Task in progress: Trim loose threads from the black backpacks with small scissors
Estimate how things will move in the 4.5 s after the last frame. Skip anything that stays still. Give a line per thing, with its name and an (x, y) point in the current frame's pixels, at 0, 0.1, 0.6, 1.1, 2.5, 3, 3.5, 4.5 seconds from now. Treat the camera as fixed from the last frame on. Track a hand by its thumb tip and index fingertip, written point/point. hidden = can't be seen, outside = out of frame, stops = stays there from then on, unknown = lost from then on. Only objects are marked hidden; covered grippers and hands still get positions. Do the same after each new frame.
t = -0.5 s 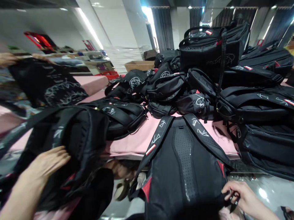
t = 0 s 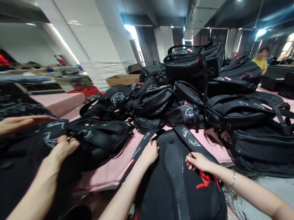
black backpack with white strap markings: (179, 177) (178, 174) (180, 166) (181, 183) (184, 187) (201, 135) (191, 171) (188, 186)
small scissors with red ribbon: (192, 160) (192, 150) (181, 132) (181, 141) (210, 187) (207, 156) (206, 134) (185, 141)
left hand: (159, 147)/(160, 144) (159, 141)/(160, 140) (172, 145)/(169, 141) (175, 190)/(181, 186) (184, 178)/(188, 176) unknown
right hand: (187, 158)/(186, 164) (191, 149)/(187, 146) (184, 133)/(179, 134) (180, 143)/(176, 151) (206, 166)/(210, 172) (206, 156)/(201, 159) (199, 141)/(199, 137) (189, 151)/(188, 150)

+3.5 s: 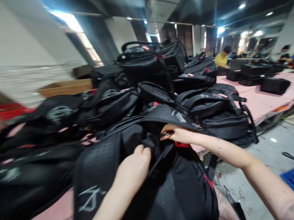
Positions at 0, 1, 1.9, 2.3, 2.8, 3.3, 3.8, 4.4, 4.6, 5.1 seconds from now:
black backpack with white strap markings: (154, 174) (152, 190) (154, 185) (151, 188) (147, 193) (147, 194) (148, 190) (149, 163) (148, 178) (145, 186)
small scissors with red ribbon: (167, 134) (145, 147) (149, 149) (148, 149) (146, 152) (147, 150) (149, 148) (167, 162) (169, 168) (164, 169)
left hand: (137, 159)/(142, 160) (133, 166)/(137, 164) (144, 186)/(148, 194) (145, 188)/(148, 199) (146, 191)/(148, 202) (145, 194)/(148, 206) (144, 193)/(149, 202) (145, 147)/(146, 152) (139, 157)/(139, 161) (145, 155)/(145, 160)
right hand: (160, 143)/(161, 139) (150, 155)/(150, 155) (153, 148)/(151, 146) (152, 149)/(151, 147) (150, 154)/(150, 149) (151, 149)/(150, 147) (151, 149)/(151, 146) (166, 157)/(162, 158) (166, 161)/(165, 162) (162, 162)/(160, 163)

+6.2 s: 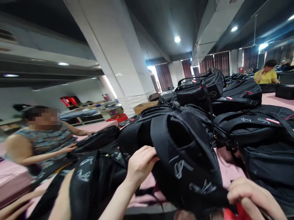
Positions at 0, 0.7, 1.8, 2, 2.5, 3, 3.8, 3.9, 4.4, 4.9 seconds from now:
black backpack with white strap markings: (177, 156) (176, 157) (177, 163) (177, 164) (178, 168) (173, 169) (173, 161) (173, 162) (170, 163) (164, 166)
small scissors with red ribbon: hidden (201, 192) (196, 174) (194, 170) (173, 148) (182, 146) (202, 135) (202, 135) (188, 129) (186, 126)
left hand: (157, 156)/(160, 154) (141, 160)/(143, 154) (160, 144)/(161, 147) (157, 145)/(159, 149) (157, 145)/(158, 149) (136, 166)/(141, 168) (161, 185)/(164, 174) (165, 183)/(164, 169) (153, 151)/(148, 137) (154, 150)/(159, 140)
right hand: (236, 203)/(227, 202) (207, 189)/(198, 186) (190, 210)/(183, 208) (193, 180)/(192, 170) (178, 151)/(179, 151) (184, 149)/(183, 146) (196, 139)/(196, 133) (195, 140)/(195, 133) (182, 130)/(185, 127) (179, 126)/(183, 127)

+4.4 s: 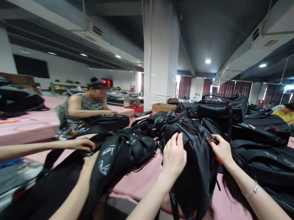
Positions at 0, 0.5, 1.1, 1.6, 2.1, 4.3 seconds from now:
black backpack with white strap markings: (192, 165) (185, 165) (182, 166) (184, 170) (186, 170) (193, 162)
small scissors with red ribbon: (213, 141) (210, 137) (198, 168) (200, 172) (205, 145) (198, 215)
left hand: (182, 147)/(182, 134) (186, 146)/(190, 139) (183, 148)/(184, 141) (188, 146)/(190, 148) (186, 144)/(187, 147) (189, 205)/(174, 169)
right hand: (208, 139)/(210, 137) (204, 135)/(207, 137) (193, 159)/(196, 149) (194, 161)/(197, 152) (209, 147)/(208, 143) (203, 212)/(193, 207)

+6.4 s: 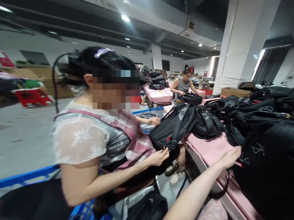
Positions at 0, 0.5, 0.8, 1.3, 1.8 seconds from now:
black backpack with white strap markings: (269, 165) outside outside outside outside
left hand: (241, 149)/(244, 146) (254, 189)/(258, 180) (255, 168)/(253, 150) (248, 177)/(246, 175) (281, 216)/(283, 214)

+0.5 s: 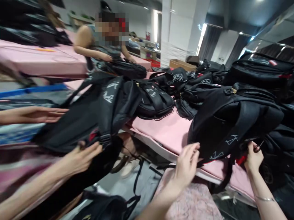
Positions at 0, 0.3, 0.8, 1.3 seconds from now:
black backpack with white strap markings: (234, 125) (236, 126) (237, 125) (246, 139)
small scissors with red ribbon: (256, 148) (251, 151) (231, 161) (285, 209)
left hand: (197, 154)/(200, 145) (197, 135)/(196, 121) (193, 144)/(191, 144) (213, 162)/(213, 160)

